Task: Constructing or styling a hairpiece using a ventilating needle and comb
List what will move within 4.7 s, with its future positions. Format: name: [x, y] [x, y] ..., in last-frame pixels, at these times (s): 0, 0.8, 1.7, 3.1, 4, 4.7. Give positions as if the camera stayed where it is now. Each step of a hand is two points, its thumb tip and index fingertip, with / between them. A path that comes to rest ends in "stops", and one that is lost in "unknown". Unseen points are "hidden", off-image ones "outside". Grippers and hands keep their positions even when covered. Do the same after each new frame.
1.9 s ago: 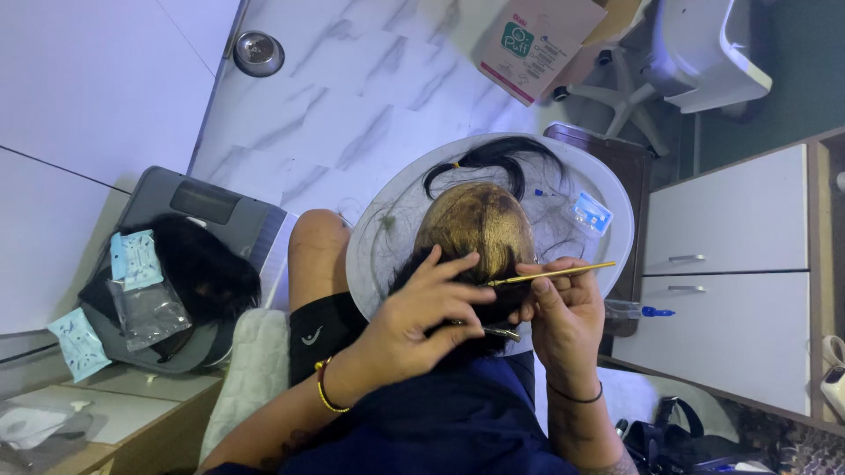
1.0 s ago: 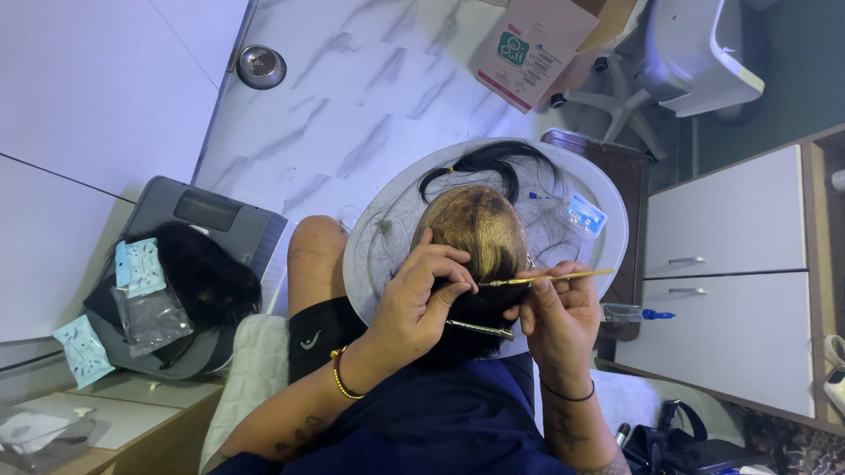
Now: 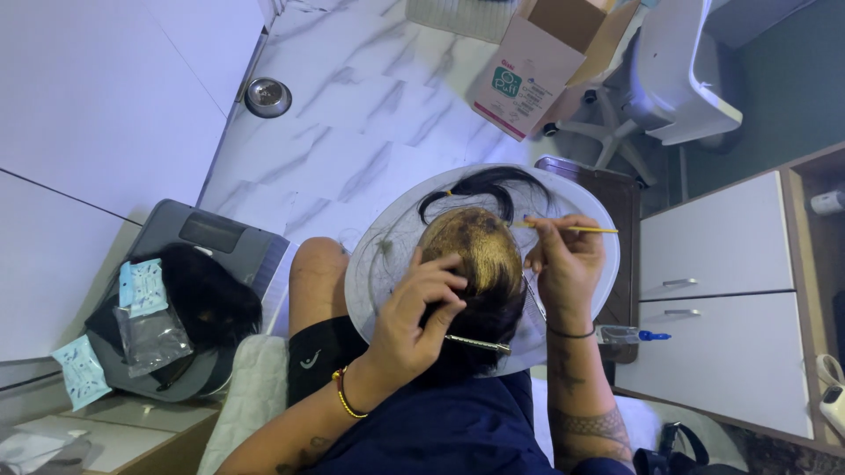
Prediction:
gold ventilating needle: [568, 228] [552, 306] [536, 296] [554, 259] [552, 305] [539, 292]
left hand: [464, 299]/[458, 303] [471, 341]/[473, 344] [464, 308]/[457, 304] [464, 290]/[460, 292] [467, 339]/[469, 342] [468, 342]/[471, 343]
right hand: [544, 223]/[560, 224] [540, 309]/[559, 305] [529, 296]/[546, 288] [537, 258]/[553, 256] [542, 307]/[556, 302] [536, 292]/[544, 287]

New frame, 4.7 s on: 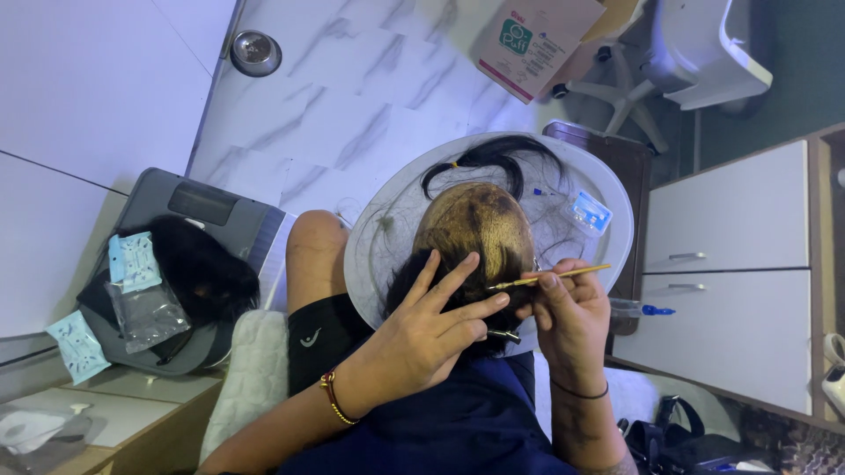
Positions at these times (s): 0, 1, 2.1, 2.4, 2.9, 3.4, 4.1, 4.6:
gold ventilating needle: [551, 277] [555, 276] [594, 221] [570, 291] [569, 293] [544, 276] [544, 277] [558, 288]
left hand: [476, 332]/[479, 334] [469, 280]/[465, 283] [490, 329]/[487, 332] [475, 336]/[483, 337] [475, 334]/[483, 336] [480, 337]/[487, 336] [465, 280]/[462, 285] [475, 287]/[471, 290]
right hand: [547, 277]/[556, 271] [547, 278]/[567, 269] [584, 214]/[591, 217] [561, 292]/[574, 288] [549, 297]/[573, 297] [537, 278]/[549, 273] [542, 278]/[553, 269] [554, 284]/[567, 282]

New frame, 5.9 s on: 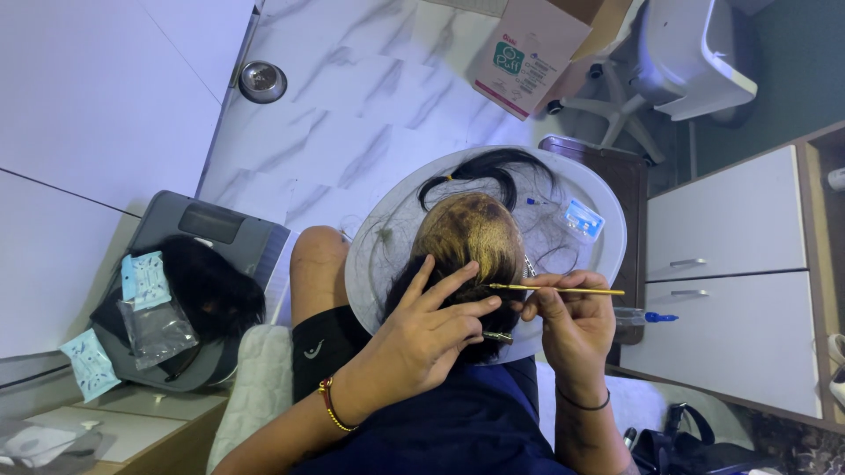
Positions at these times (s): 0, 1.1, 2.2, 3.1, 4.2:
gold ventilating needle: [557, 289] [543, 278] [585, 207] [556, 300] [544, 279]
left hand: [477, 339]/[485, 326] [450, 276]/[448, 281] [476, 334]/[481, 328] [482, 336]/[475, 337] [456, 285]/[452, 288]
right hand: [546, 294]/[566, 287] [538, 278]/[553, 270] [574, 201]/[579, 206] [539, 300]/[557, 296] [536, 280]/[557, 271]

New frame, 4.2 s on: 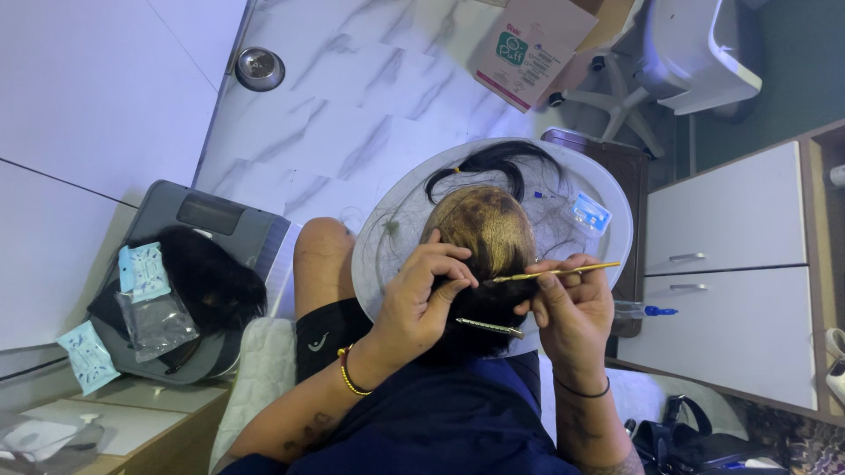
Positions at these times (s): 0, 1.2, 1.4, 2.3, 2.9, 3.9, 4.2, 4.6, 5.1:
gold ventilating needle: [554, 272] [582, 195] [594, 194] [567, 253] [542, 309] [513, 218] [618, 243] [574, 309] [574, 205]
metal comb: [561, 270] [561, 270] [561, 270] [576, 237] [487, 250] [467, 139] [528, 137] [515, 254] [629, 137]
left hand: [469, 277]/[464, 281] [462, 273]/[462, 280] [481, 306]/[483, 300] [429, 206]/[425, 209] stops
right hand: [547, 273]/[567, 264] [561, 188]/[579, 189] [603, 185]/[597, 184] [574, 269]/[578, 260] [554, 278]/[531, 267] [539, 163]/[509, 172] [591, 195]/[596, 188] [566, 274]/[545, 274] [569, 169]/[561, 165]

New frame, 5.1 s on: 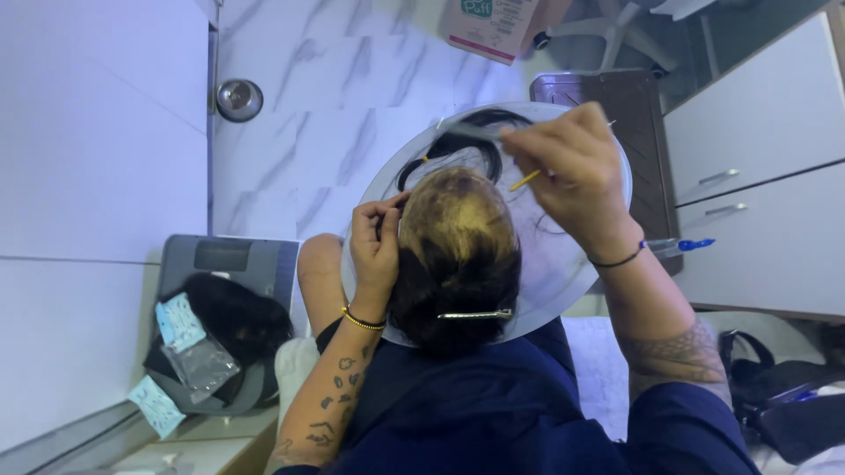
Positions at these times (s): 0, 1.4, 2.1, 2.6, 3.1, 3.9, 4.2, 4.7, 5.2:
gold ventilating needle: [528, 178] [578, 319] [640, 285] [569, 280] [591, 284] [585, 300] [564, 263] [542, 225] [632, 217]
metal comb: [482, 133] [533, 273] [616, 222] [527, 227] [494, 246] [463, 283] [513, 263] [466, 281] [466, 281]
small bunch of black hair strands: [385, 215] [357, 215] [348, 251] [341, 282] [307, 303] [341, 325] hidden hidden hidden
left hand: [392, 209]/[390, 212] [360, 211]/[359, 213] [464, 272]/[472, 256] [340, 290]/[333, 293] [312, 301]/[306, 303] [369, 305]/[362, 313] [485, 291]/[475, 289] [485, 309]/[478, 307] [469, 309]/[466, 307]
right hand: [514, 140]/[502, 139] [549, 279]/[537, 282] [591, 252]/[599, 243] [543, 236]/[528, 234] [544, 243]/[533, 239] [548, 259]/[533, 267] [567, 255]/[568, 247] [532, 234]/[529, 228] [658, 205]/[606, 215]

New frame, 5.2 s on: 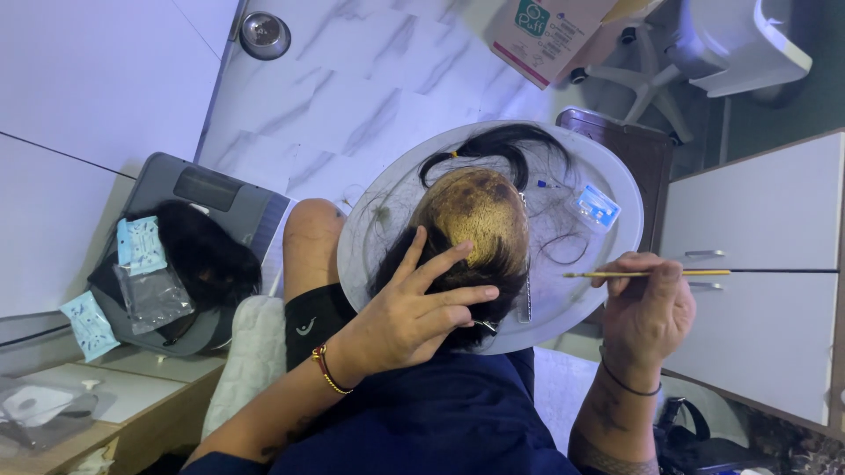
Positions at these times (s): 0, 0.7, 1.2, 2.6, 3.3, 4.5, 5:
gold ventilating needle: [647, 273] [565, 278] [564, 279] [545, 257] [548, 253] [651, 271] hidden
small bunch of black hair strands: hidden hidden hidden hidden hidden [293, 215] [406, 359]
left hand: [477, 319]/[473, 317] [480, 322]/[474, 318] [480, 323]/[476, 323] [460, 285]/[454, 284] [452, 266]/[448, 272] [280, 223]/[274, 230] [446, 368]/[440, 361]
right hand: [675, 268]/[622, 263] [542, 276]/[549, 269] [532, 279]/[545, 273] [533, 260]/[545, 248] [540, 256]/[554, 245] [646, 264]/[601, 266] [504, 382]/[508, 341]

